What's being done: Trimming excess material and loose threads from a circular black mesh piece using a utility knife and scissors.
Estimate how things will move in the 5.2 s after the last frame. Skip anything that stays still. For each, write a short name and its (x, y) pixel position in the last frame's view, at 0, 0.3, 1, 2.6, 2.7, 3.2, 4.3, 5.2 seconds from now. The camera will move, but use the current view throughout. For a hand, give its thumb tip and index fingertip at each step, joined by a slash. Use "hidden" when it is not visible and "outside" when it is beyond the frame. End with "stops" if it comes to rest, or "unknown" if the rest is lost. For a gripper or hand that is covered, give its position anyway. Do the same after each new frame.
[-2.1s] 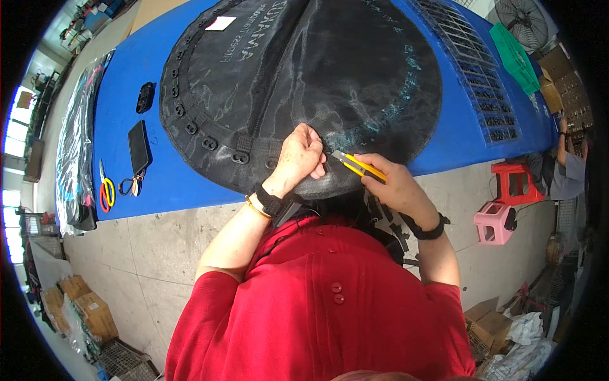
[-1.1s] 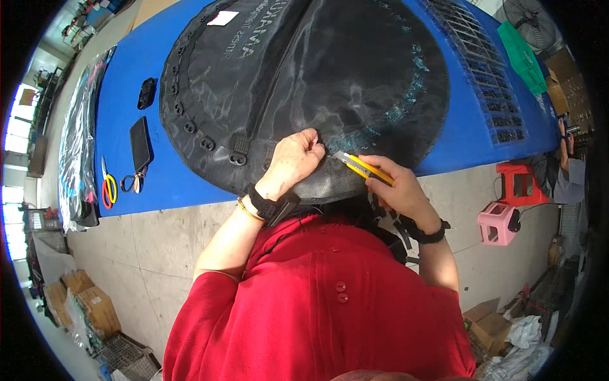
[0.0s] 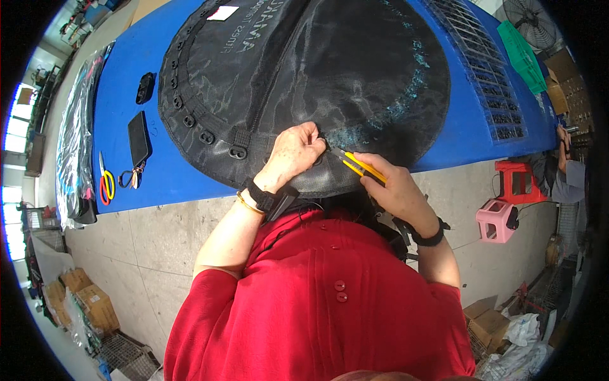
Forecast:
right hand: (365, 179)/(358, 154) (363, 169)/(359, 143) (364, 180)/(356, 154) (365, 175)/(355, 149) (363, 175)/(354, 149) (363, 167)/(357, 142) (365, 179)/(358, 153) (360, 168)/(353, 142)

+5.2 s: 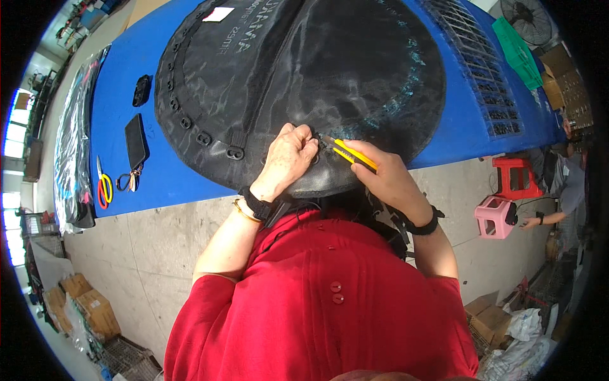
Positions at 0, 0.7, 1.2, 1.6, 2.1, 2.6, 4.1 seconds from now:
yellow utility knife: (351, 153) (353, 150) (350, 157) (362, 163) (382, 160) (388, 141) (353, 150)
round black mesh mat: (297, 68) (296, 69) (295, 68) (301, 68) (309, 62) (308, 61) (298, 70)
right hand: (356, 166)/(349, 140) (356, 166)/(348, 139) (355, 171)/(347, 145) (368, 177)/(360, 153) (380, 173)/(379, 148) (389, 154)/(391, 132) (357, 161)/(350, 136)

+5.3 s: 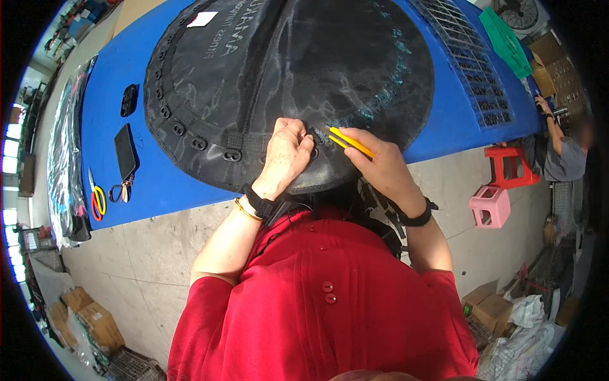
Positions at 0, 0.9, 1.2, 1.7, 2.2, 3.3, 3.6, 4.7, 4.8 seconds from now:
yellow utility knife: (348, 142) (354, 157) (355, 157) (346, 141) (352, 151) (345, 142) (350, 149) (343, 145) (338, 140)
round black mesh mat: (284, 68) (286, 66) (286, 66) (286, 66) (286, 66) (286, 65) (286, 66) (301, 62) (301, 62)
left hand: (308, 137)/(302, 137) (309, 137)/(300, 139) (310, 137)/(301, 136) (308, 138)/(301, 137) (307, 139)/(302, 136) (307, 139)/(302, 135) (307, 139)/(301, 137) (295, 138)/(290, 137) (294, 136)/(289, 135)
right hand: (348, 150)/(345, 130) (357, 166)/(351, 146) (354, 166)/(349, 147) (346, 150)/(342, 129) (352, 160)/(345, 140) (346, 150)/(339, 131) (352, 158)/(345, 141) (344, 154)/(337, 137) (340, 150)/(333, 132)

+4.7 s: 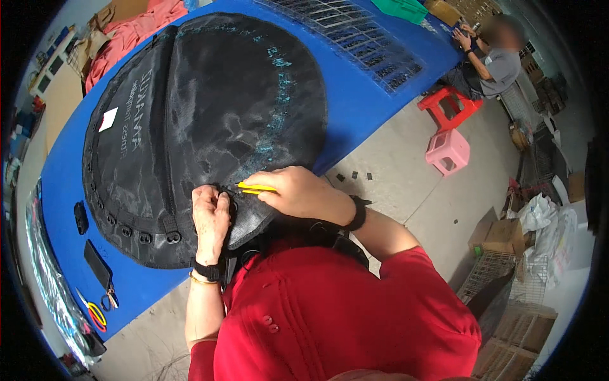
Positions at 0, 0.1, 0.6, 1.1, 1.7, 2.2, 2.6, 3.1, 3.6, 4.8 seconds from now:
yellow utility knife: (255, 188) (249, 185) (253, 187) (265, 196) (263, 183) (256, 185) (270, 191) (273, 193) (256, 182) (269, 189)
round black mesh mat: (197, 126) (197, 126) (199, 126) (193, 132) (184, 139) stops
right hand: (260, 195)/(246, 183) (255, 193)/(242, 180) (258, 195)/(246, 183) (271, 203)/(257, 192) (267, 192)/(255, 175) (261, 193)/(247, 178) (274, 199)/(261, 184) (278, 200)/(265, 186) (261, 190)/(249, 174) (273, 197)/(259, 183)

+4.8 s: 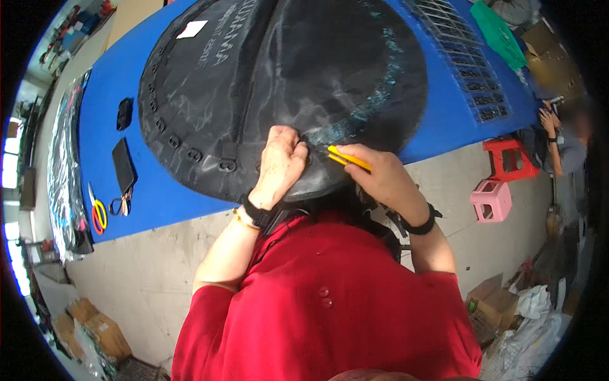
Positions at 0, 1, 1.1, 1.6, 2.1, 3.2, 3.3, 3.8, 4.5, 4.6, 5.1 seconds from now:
yellow utility knife: (346, 158) (361, 119) (359, 121) (352, 112) (349, 113) (369, 110) (367, 110) (379, 94) (383, 96) stops
round black mesh mat: (277, 74) (292, 67) (292, 68) (291, 69) (291, 68) (266, 77) stops
left hand: (301, 145)/(295, 141) (288, 144)/(284, 141) (287, 144)/(283, 140) (285, 145)/(281, 142) (285, 145)/(281, 142) outside outside (145, 340)/(158, 342) (136, 346)/(143, 341) (135, 349)/(140, 342) (160, 365)/(168, 351)
right hand: (348, 167)/(339, 148) (361, 129)/(361, 117) (358, 130)/(357, 122) (351, 122)/(348, 114) (349, 122)/(346, 113) (371, 117)/(369, 109) (370, 116)/(368, 108) (387, 103)/(386, 97) (395, 96)/(393, 92) (394, 96)/(392, 92) (388, 100)/(385, 95)

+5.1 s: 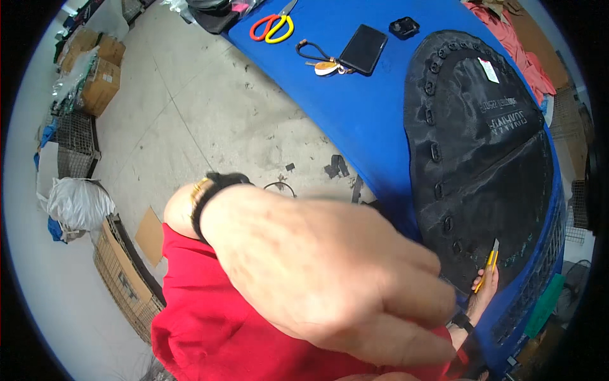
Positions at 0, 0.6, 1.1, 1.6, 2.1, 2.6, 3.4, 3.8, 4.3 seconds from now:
yellow utility knife: (489, 264) (482, 257) (481, 256) (482, 254) (486, 254) (486, 251) (487, 248) (488, 250) (489, 255)
round black mesh mat: (488, 164) (488, 164) (489, 184) (479, 178) (476, 174) (477, 166) (479, 166) (478, 168) (477, 173)
left hand: (405, 373)/(410, 351) (402, 246)/(396, 234) (433, 215)/(396, 220) (435, 222)/(435, 216) (447, 211)/(441, 204) (434, 178)/(431, 175) (434, 177)/(429, 178) (437, 179)/(431, 181) (437, 191)/(431, 193)
right hand: (490, 267)/(490, 261) (481, 263)/(482, 256) (480, 261)/(479, 254) (479, 259)/(478, 250) (484, 261)/(482, 252) (486, 256)/(484, 247) (485, 254)/(484, 245) (486, 257)/(485, 248) (486, 261)/(487, 254)

